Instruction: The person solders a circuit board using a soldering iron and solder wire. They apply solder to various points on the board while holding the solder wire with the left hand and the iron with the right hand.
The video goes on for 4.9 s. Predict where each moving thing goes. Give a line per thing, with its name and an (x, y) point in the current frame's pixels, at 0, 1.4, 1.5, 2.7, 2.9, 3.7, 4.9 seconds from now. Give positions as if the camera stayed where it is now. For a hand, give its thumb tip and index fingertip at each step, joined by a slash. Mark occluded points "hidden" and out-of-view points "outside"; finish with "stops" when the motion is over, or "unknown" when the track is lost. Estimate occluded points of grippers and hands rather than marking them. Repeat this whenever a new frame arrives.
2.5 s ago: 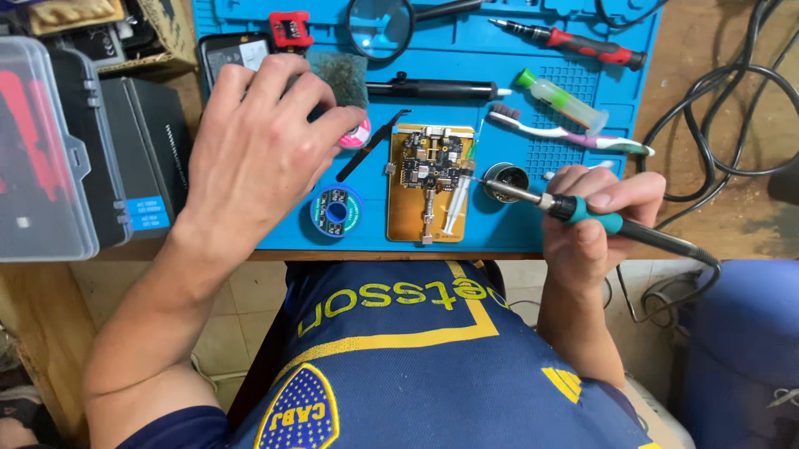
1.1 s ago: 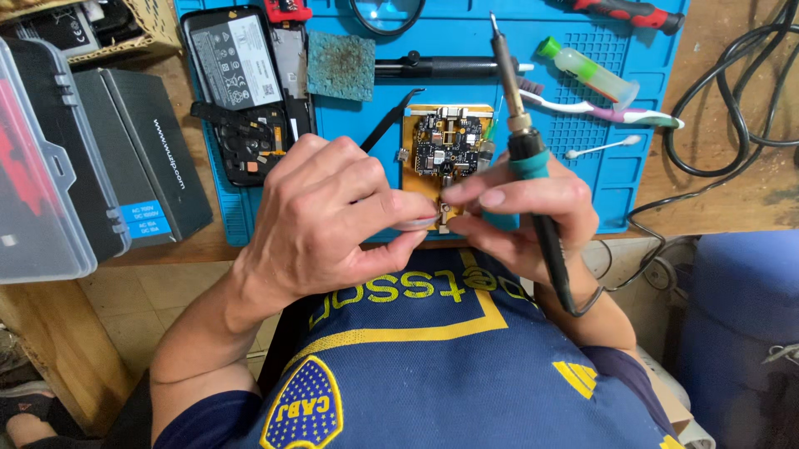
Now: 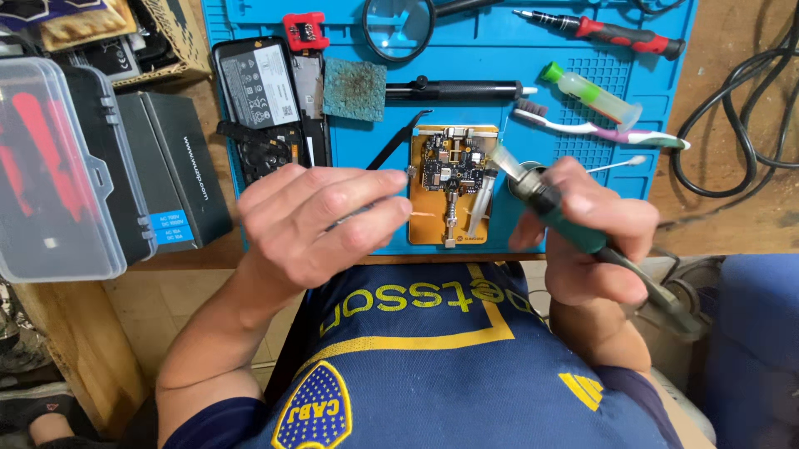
soldering iron with teal and black handle: (568, 222) (669, 219) (663, 218) (628, 231) (637, 218) (666, 219) (577, 226)
pink spool of solder wick: (368, 212) (371, 187) (374, 189) (373, 200) (374, 200) (375, 201) (406, 203)
left hand: (399, 199)/(405, 201) (392, 148)/(388, 165) (397, 151)/(391, 168) (400, 168)/(396, 178) (400, 172)/(396, 181) (392, 167)/(392, 181) (404, 169)/(410, 187)
right hand: (637, 299)/(574, 210) (652, 236)/(688, 223) (647, 242)/(684, 226) (573, 222)/(589, 199) (566, 207)/(602, 185) (677, 214)/(675, 211) (575, 246)/(604, 229)

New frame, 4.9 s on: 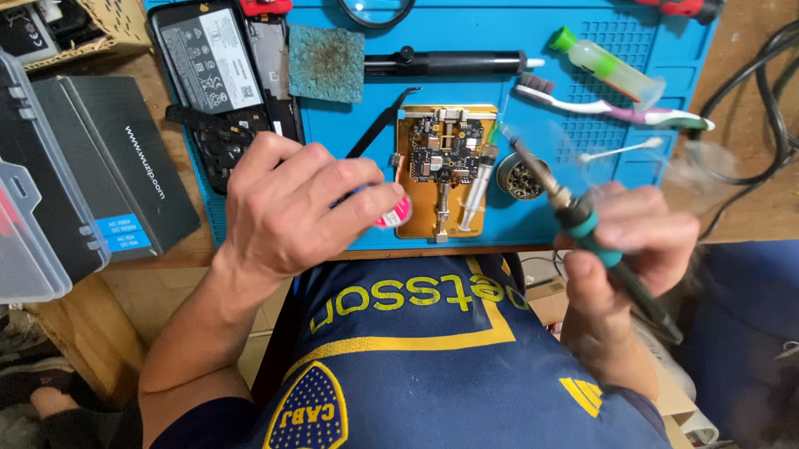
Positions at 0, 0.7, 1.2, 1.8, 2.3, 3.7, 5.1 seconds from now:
soldering iron with teal and black handle: (584, 231) (514, 237) (503, 235) (497, 233) (496, 231) (493, 230) (489, 229)
pink spool of solder wick: (390, 208) (403, 218) (404, 209) (405, 206) stops
left hand: (386, 169)/(394, 188) (405, 197)/(402, 205) (414, 188)/(406, 195) (403, 183)/(405, 195) (403, 176)/(402, 197) (399, 173)/(405, 194) (408, 174)/(411, 186)
right hand: (580, 255)/(614, 235) (518, 259)/(540, 242) (505, 256)/(521, 237) (500, 254)/(516, 237) (498, 253)/(513, 236) (494, 250)/(515, 237) (491, 250)/(507, 238)

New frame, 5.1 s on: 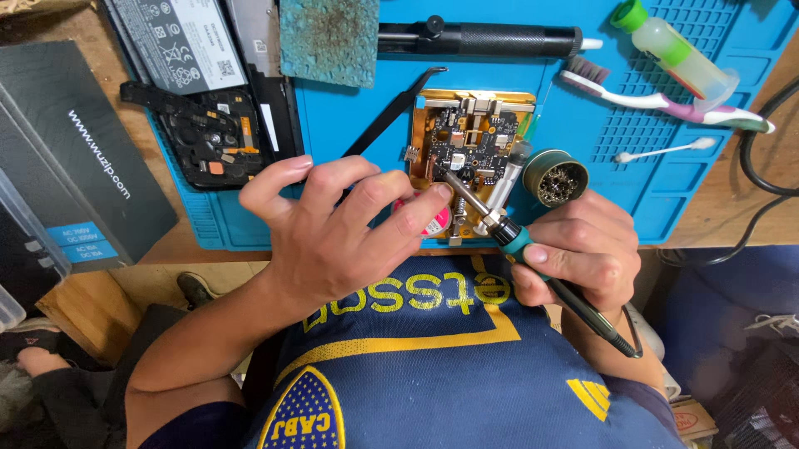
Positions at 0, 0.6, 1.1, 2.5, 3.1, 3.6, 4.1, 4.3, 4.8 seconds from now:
left hand: (430, 180)/(433, 193) (425, 182)/(419, 208) (429, 184)/(428, 209) stops

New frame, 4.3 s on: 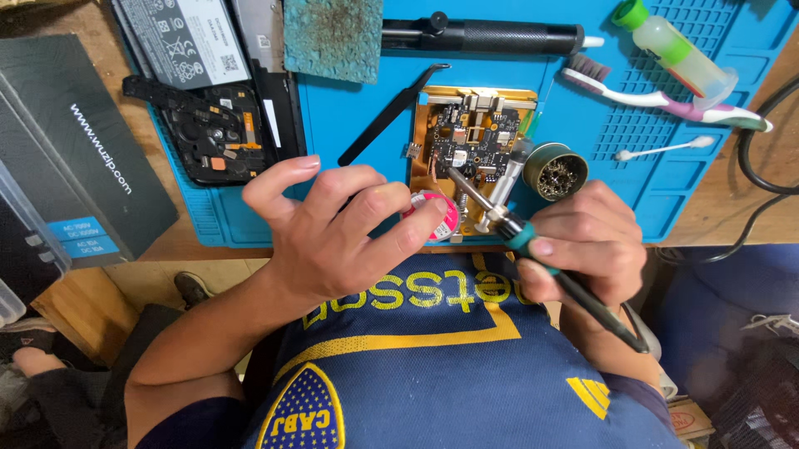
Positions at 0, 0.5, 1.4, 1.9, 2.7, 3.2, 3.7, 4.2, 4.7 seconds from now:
right hand: (521, 254)/(541, 247) (526, 256)/(548, 241) (518, 257)/(543, 247) (520, 256)/(541, 248) (536, 260)/(560, 249) (522, 254)/(545, 243) (520, 254)/(538, 242) (521, 254)/(542, 244) (536, 256)/(559, 243)

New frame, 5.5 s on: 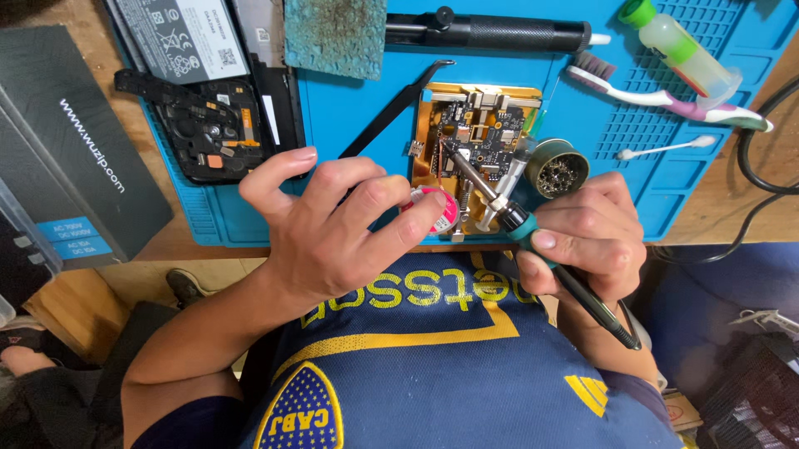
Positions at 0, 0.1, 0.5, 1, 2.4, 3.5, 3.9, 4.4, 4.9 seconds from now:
soldering iron with teal and black handle: (524, 229) (523, 228) (520, 227) (522, 230) (522, 231) (555, 236) (546, 239) (536, 234) (530, 232)
right hand: (525, 251)/(548, 241) (524, 252)/(547, 241) (522, 253)/(540, 240) (523, 254)/(541, 243) (520, 255)/(544, 246) (554, 265)/(581, 249) (548, 265)/(570, 251) (541, 257)/(562, 246) (534, 253)/(556, 244)

